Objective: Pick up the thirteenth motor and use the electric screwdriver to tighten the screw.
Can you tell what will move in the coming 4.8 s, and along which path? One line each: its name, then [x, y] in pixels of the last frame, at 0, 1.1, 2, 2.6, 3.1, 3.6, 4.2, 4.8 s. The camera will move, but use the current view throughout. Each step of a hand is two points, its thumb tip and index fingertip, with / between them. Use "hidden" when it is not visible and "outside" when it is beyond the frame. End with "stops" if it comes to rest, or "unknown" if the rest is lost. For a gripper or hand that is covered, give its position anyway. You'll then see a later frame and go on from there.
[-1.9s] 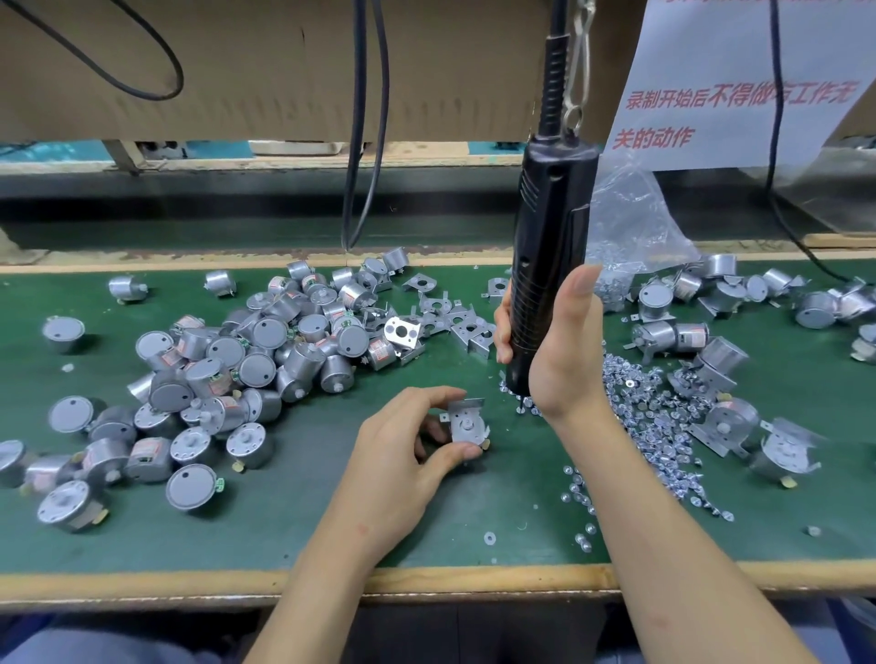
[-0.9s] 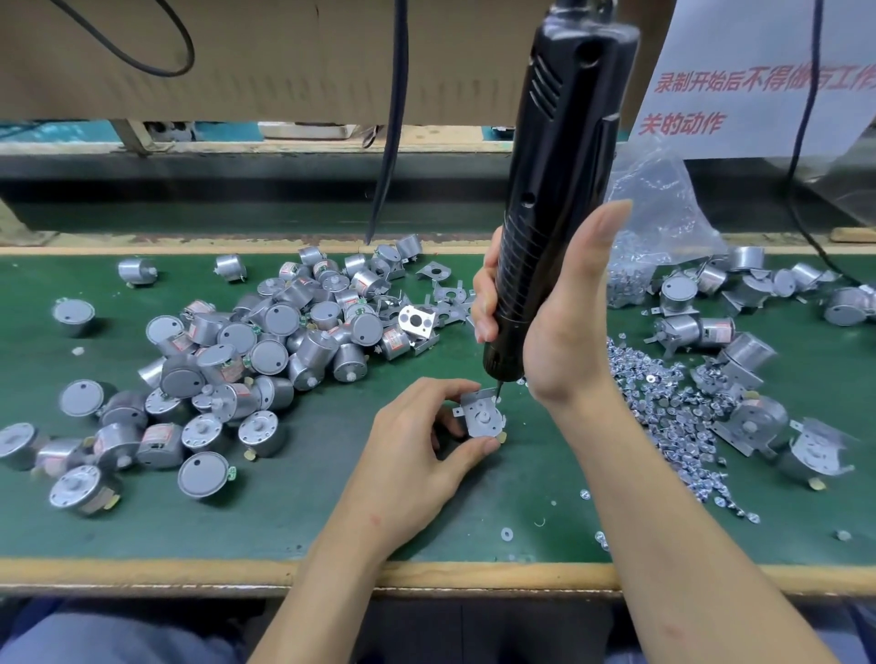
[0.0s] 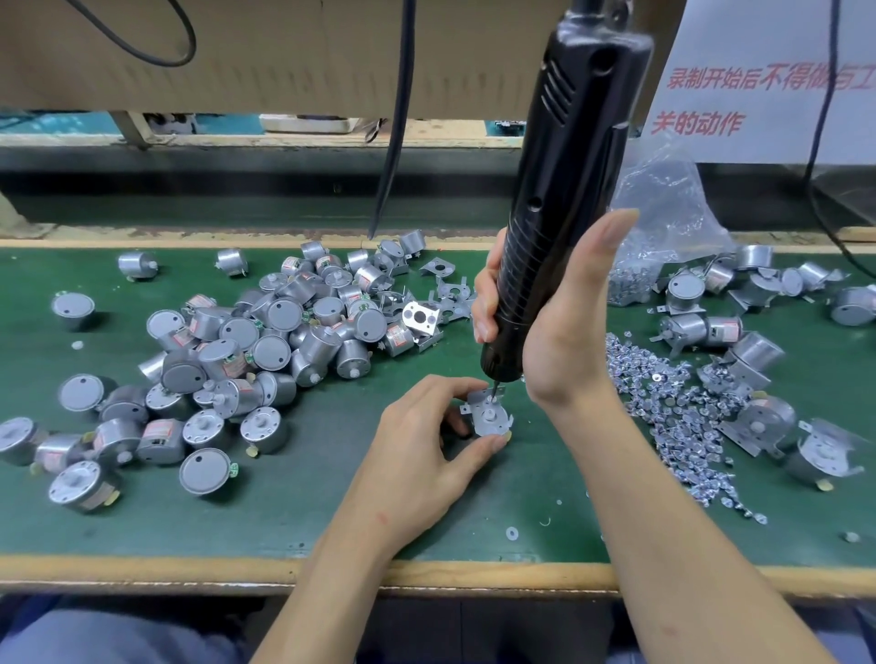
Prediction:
black electric screwdriver: [561, 203] [529, 220] [568, 174] [656, 245] [638, 257] [622, 267] [635, 257] [630, 258]
right hand: [621, 193]/[486, 271] [576, 200]/[472, 295] [666, 162]/[504, 267] [748, 232]/[585, 303] [720, 251]/[574, 310] [702, 262]/[558, 325] [714, 252]/[569, 315] [707, 251]/[562, 315]

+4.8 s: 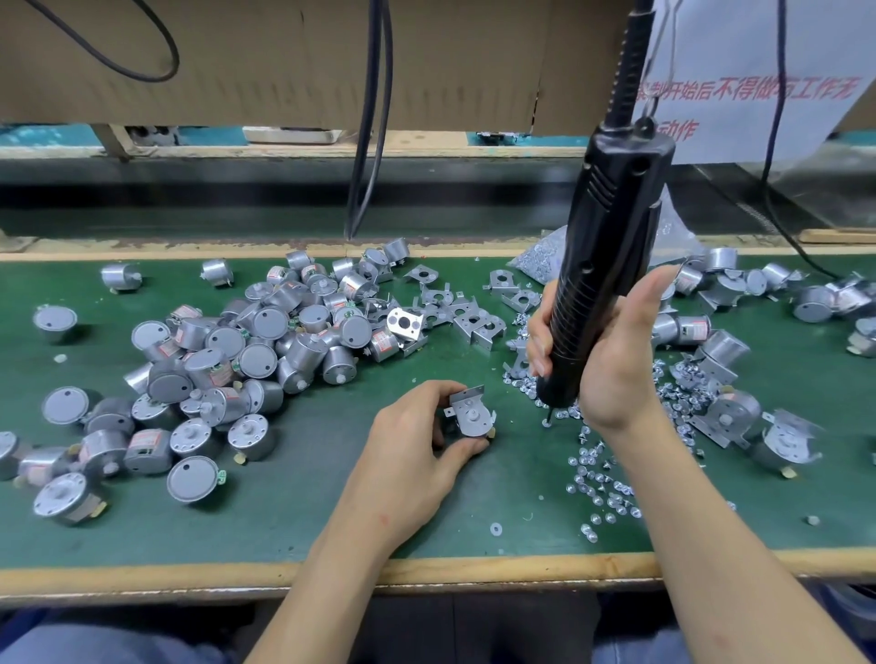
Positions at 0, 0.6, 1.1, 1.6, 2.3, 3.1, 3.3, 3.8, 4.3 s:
black electric screwdriver: [600, 263] [587, 241] [527, 229] [515, 235] [483, 248] [501, 253] [520, 250] [507, 48] [507, 48]
silver motor with bracket: [471, 415] [472, 415] [470, 418] [473, 418] [473, 420] [472, 417] [468, 415] [523, 415] [833, 354]
left hand: [484, 439]/[472, 398] [485, 436]/[473, 395] [485, 436]/[475, 398] [486, 435]/[476, 397] [482, 437]/[470, 418] [484, 434]/[472, 397] [482, 437]/[467, 402] [549, 455]/[537, 392] [698, 420]/[682, 360]
right hand: [661, 256]/[537, 317] [652, 244]/[517, 305] [581, 238]/[458, 307] [566, 272]/[449, 318] [536, 244]/[437, 328] [555, 252]/[453, 329] [530, 262]/[459, 328] [558, 430]/[552, 406] [798, 334]/[745, 333]

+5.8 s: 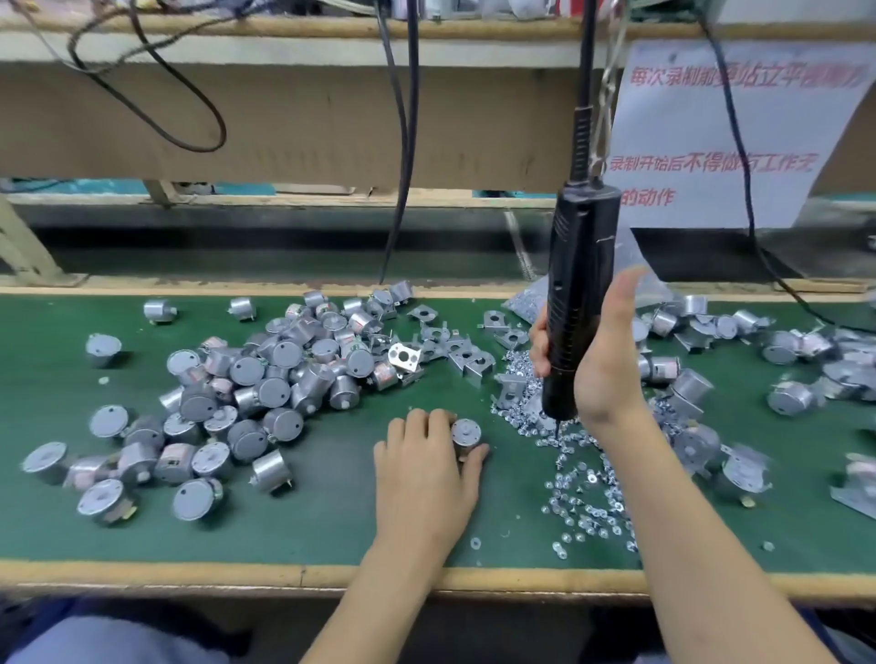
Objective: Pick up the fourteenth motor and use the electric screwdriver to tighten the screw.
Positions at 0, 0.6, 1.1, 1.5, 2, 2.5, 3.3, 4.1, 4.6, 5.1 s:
black electric screwdriver: [576, 298] [563, 317] [556, 320] [558, 320] [556, 318] [555, 323] [549, 326] [549, 325] [544, 331] [555, 330]
right hand: [632, 259]/[534, 310] [609, 293]/[516, 336] [603, 294]/[516, 339] [609, 296]/[518, 339] [609, 293]/[518, 337] [611, 298]/[515, 342] [604, 304]/[514, 348] [606, 301]/[517, 350] [601, 313]/[509, 353] [614, 320]/[518, 361]

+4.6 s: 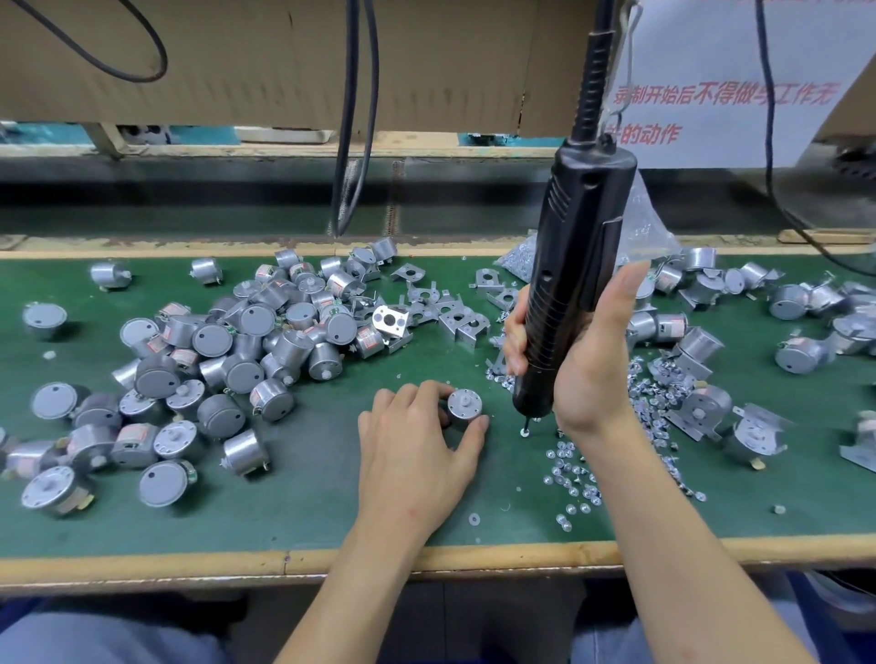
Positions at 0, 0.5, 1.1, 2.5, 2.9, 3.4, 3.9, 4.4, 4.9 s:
black electric screwdriver: [571, 278] [582, 277] [591, 283] [541, 268] [528, 276] [529, 276] [532, 242] [538, 219] [532, 191]
metal mounting bracket: hidden hidden hidden hidden hidden [417, 410] [432, 396] [460, 401] [462, 403]
left hand: [484, 409]/[459, 397] [486, 410]/[457, 397] [504, 348]/[482, 330] [412, 365]/[397, 374] [464, 418]/[450, 378] [447, 416]/[434, 383] [462, 417]/[447, 363] [487, 447]/[474, 345] [474, 431]/[461, 383]
right hand: [631, 258]/[510, 312] [646, 266]/[521, 321] [663, 267]/[527, 324] [605, 249]/[492, 300] [583, 256]/[479, 303] [584, 258]/[479, 300] [548, 252]/[486, 281] [552, 243]/[487, 279] [546, 220]/[479, 258]

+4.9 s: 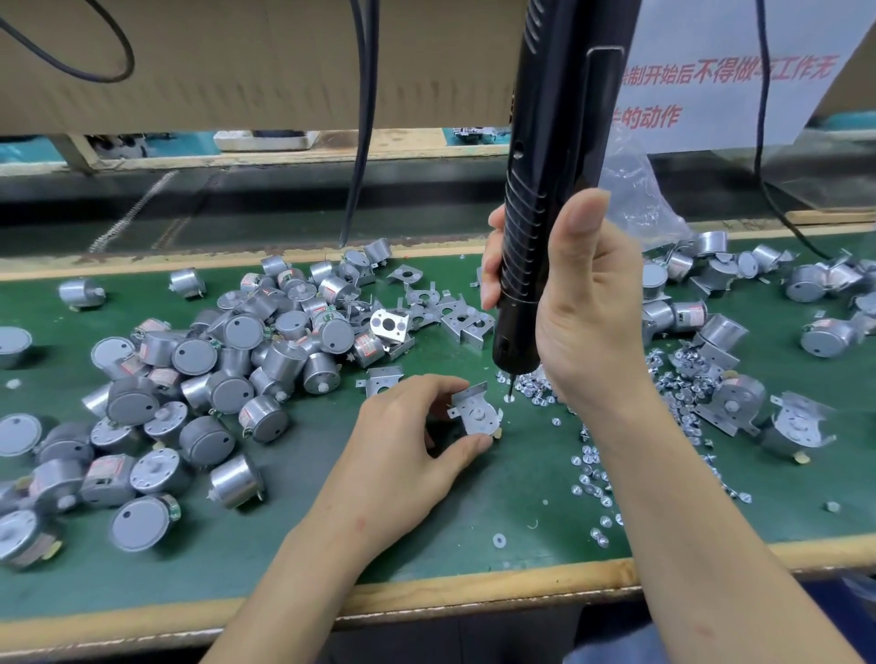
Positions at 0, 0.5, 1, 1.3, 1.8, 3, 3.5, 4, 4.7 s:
black electric screwdriver: [554, 157] [516, 171] [511, 187] [506, 193] [511, 196] [573, 200] [593, 256] [612, 246] [612, 238]
right hand: [579, 185]/[491, 244] [530, 198]/[460, 250] [517, 209]/[458, 254] [514, 211]/[456, 261] [521, 210]/[455, 276] [606, 214]/[515, 273] [645, 263]/[535, 329] [660, 255]/[543, 322] [662, 255]/[540, 314]

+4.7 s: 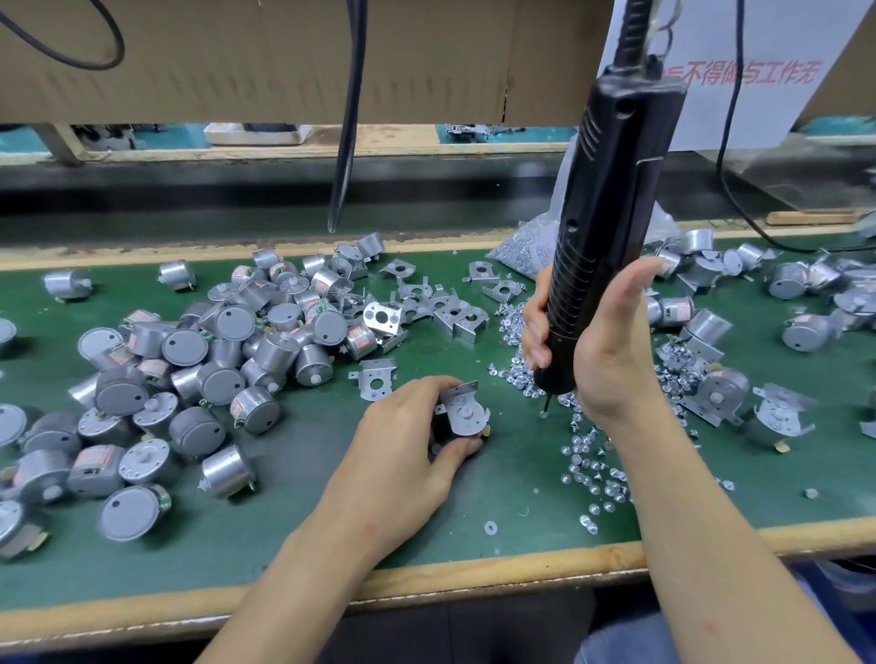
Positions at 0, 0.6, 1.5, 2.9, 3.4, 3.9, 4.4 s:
black electric screwdriver: [602, 230] [585, 235] [522, 178] [508, 218] [514, 222] [414, 138] [414, 138]
round silver motor: [465, 415] [466, 416] [465, 416] [464, 419] [465, 417] [450, 396] [516, 326]
metal mounting bracket: [464, 408] [465, 409] [465, 410] [464, 415] [465, 413] [450, 394] [517, 321]
left hand: [482, 436]/[467, 385] [482, 436]/[467, 385] [477, 437]/[468, 406] [479, 434]/[468, 401] [482, 432]/[461, 406] [465, 421]/[455, 379] [498, 388]/[434, 283]
right hand: [651, 242]/[533, 303] [626, 238]/[525, 305] [541, 220]/[451, 293] [512, 248]/[447, 326] [527, 250]/[453, 325] [432, 345]/[445, 330] [517, 322]/[502, 332]

